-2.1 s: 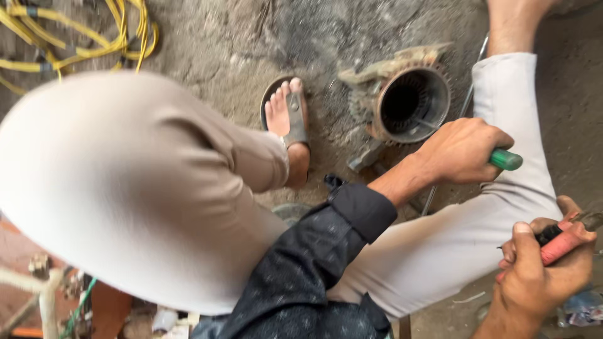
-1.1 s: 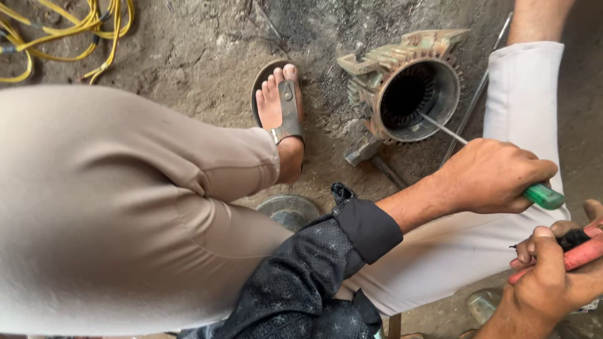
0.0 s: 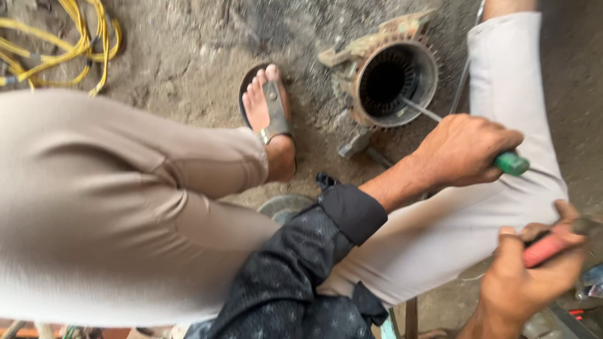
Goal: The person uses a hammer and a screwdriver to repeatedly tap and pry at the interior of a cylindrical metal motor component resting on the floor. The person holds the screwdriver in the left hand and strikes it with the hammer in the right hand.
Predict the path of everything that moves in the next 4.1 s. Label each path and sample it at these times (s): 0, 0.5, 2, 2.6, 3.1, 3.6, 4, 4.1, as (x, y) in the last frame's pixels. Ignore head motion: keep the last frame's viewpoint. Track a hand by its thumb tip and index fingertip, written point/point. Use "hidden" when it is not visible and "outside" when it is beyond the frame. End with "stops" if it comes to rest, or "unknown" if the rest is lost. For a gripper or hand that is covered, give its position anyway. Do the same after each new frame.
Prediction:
green-handled screwdriver: (506, 161) (523, 176) (488, 186) (478, 196) (478, 192) (479, 195) (473, 187) (475, 191)
red-handled pliers: (554, 243) (565, 247) (539, 238) (539, 242) (536, 241) (542, 268) (483, 220) (491, 223)
left hand: (506, 164)/(505, 150) (517, 177)/(517, 165) (489, 180)/(496, 174) (499, 196)/(477, 188) (477, 196)/(479, 188) (473, 197)/(486, 180) (473, 191)/(481, 179) (471, 193)/(490, 176)
right hand: (506, 231)/(554, 212) (514, 234)/(564, 207) (488, 236)/(540, 215) (490, 236)/(539, 216) (488, 239)/(539, 222) (488, 241)/(510, 249) (484, 239)/(501, 240) (474, 235)/(498, 227)

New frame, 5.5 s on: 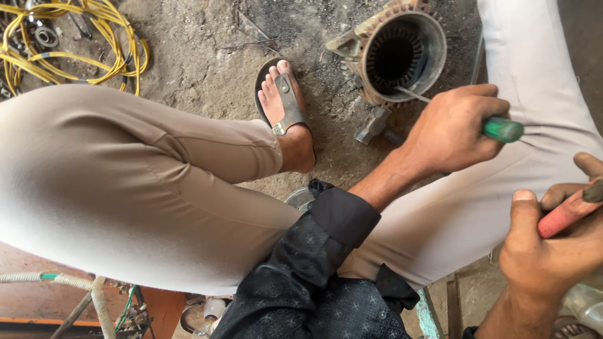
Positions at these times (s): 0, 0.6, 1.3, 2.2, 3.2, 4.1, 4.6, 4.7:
green-handled screwdriver: (497, 128) (473, 152) (463, 178) (470, 176) (470, 159) (475, 126) (461, 155) (495, 172)
red-handled pliers: (579, 203) (534, 191) (552, 199) (544, 219) (568, 204) (503, 196) (550, 245) (547, 247)
left hand: (494, 132)/(495, 125) (469, 157)/(476, 144) (462, 184)/(461, 173) (464, 181)/(475, 163) (476, 161)/(475, 151) (492, 116)/(472, 106) (506, 140)/(476, 137) (527, 156)/(495, 148)
right hand: (522, 201)/(566, 180) (488, 196)/(531, 175) (495, 201)/(542, 175) (496, 208)/(534, 192) (513, 204)/(549, 181) (481, 174)/(507, 165) (565, 198)/(562, 204) (565, 203)/(560, 208)

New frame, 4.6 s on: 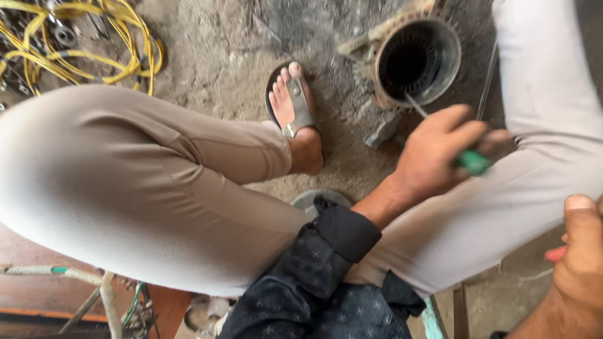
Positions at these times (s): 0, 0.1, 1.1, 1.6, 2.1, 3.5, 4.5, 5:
green-handled screwdriver: (469, 160) (503, 179) (484, 158) (483, 167) (468, 172) (436, 179) (443, 180) (434, 164)
red-handled pliers: (558, 254) (556, 256) (587, 219) (583, 213) (567, 214) (471, 247) (497, 267) (460, 200)
left hand: (515, 146)/(485, 143) (536, 164)/(504, 155) (521, 152)/(490, 142) (520, 157)/(485, 149) (503, 165)/(470, 158) (469, 161)/(441, 167) (465, 165)/(450, 165) (461, 175)/(473, 146)
right hand: (575, 207)/(572, 213) (575, 212)/(570, 217) (533, 206)/(572, 204) (526, 209)/(552, 213) (509, 209)/(549, 198) (463, 232)/(448, 227) (454, 235)/(491, 210) (436, 209)/(473, 184)

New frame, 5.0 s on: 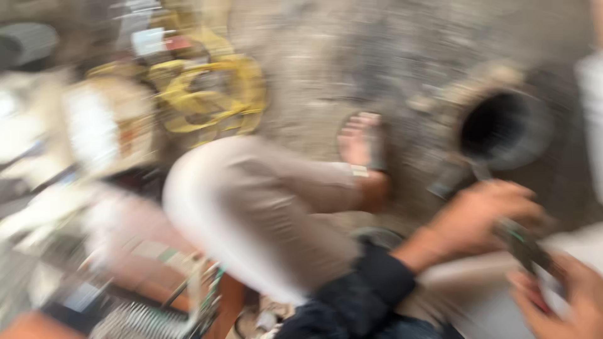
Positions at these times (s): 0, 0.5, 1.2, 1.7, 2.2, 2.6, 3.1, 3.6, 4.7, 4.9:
green-handled screwdriver: (504, 226) (518, 222) (507, 219) (520, 227) (525, 227) (537, 227) (536, 226) (555, 242) (538, 226) (540, 224)
red-handled pliers: (537, 268) (567, 294) outside (578, 286) (598, 290) (589, 265) outside outside outside outside
left hand: (535, 242)/(549, 215) (537, 238)/(568, 207) (534, 211)/(511, 209) (550, 213)/(526, 214) (557, 214)/(527, 216) (558, 220)/(540, 213) (564, 214)/(541, 213) (568, 235)/(560, 228) (552, 222)/(549, 209) (553, 221)/(549, 210)
right hand: (507, 273)/(553, 253) (518, 247)/(552, 229) (555, 280)/outside (544, 284)/(584, 283) (558, 292)/outside (560, 272)/(599, 275) (568, 275)/outside (586, 279)/outside outside outside

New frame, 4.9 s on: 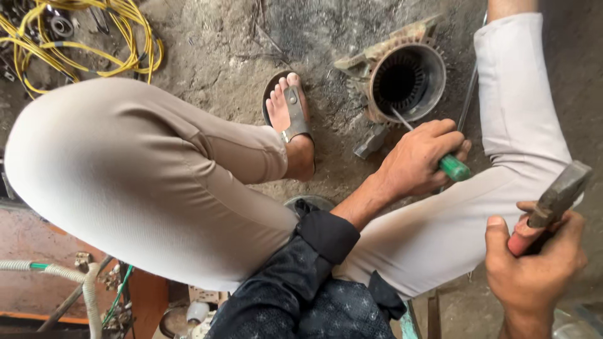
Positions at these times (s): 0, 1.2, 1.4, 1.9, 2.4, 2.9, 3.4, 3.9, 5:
green-handled screwdriver: (451, 166) (456, 163) (456, 163) (459, 161) (466, 160) (458, 164) (464, 167) (465, 164) (465, 162)
red-handled pliers: (541, 217) (534, 212) (530, 209) (486, 185) (539, 200) (532, 198) (538, 200) (535, 201) (542, 229)
left hand: (461, 161)/(457, 152) (467, 163)/(464, 152) (468, 162)/(463, 152) (473, 159)/(477, 139) (473, 164)/(468, 151) (469, 163)/(462, 153) (482, 164)/(473, 154) (476, 161)/(467, 152) (480, 161)/(468, 149)
right hand: (494, 223)/(523, 226) (488, 218)/(515, 222) (485, 217)/(513, 217) (474, 202)/(504, 193) (488, 205)/(520, 206) (480, 205)/(514, 205) (483, 206)/(519, 205) (485, 208)/(518, 213) (497, 212)/(521, 215)

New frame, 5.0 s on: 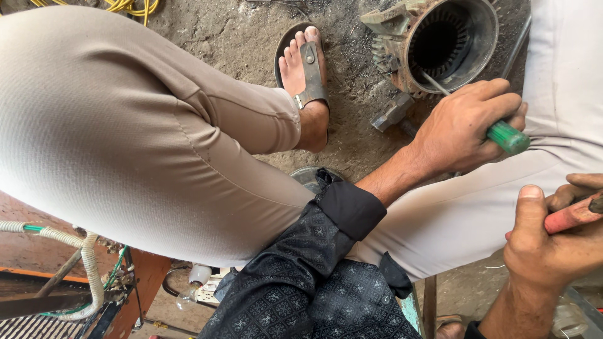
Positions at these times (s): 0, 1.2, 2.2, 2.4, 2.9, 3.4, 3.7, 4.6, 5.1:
green-handled screwdriver: (503, 135) (526, 122) (527, 121) (528, 118) (526, 118) (530, 122) (525, 120) (526, 121) (503, 135)
red-handled pliers: (580, 212) (578, 211) (577, 210) (576, 208) (574, 215) (566, 176) (563, 172) (559, 172) (566, 175)
left hand: (521, 134)/(510, 120) (503, 123)/(532, 95) (506, 121)/(532, 94) (507, 121)/(531, 92) (502, 118)/(531, 91) (508, 121)/(539, 92) (505, 124)/(528, 96) (502, 121)/(527, 98) (524, 137)/(527, 94)
right hand: (530, 191)/(558, 196) (529, 193)/(551, 205) (527, 193)/(542, 214) (526, 198)/(540, 217) (526, 191)/(551, 201) (513, 187)/(551, 187) (509, 191)/(543, 194) stops

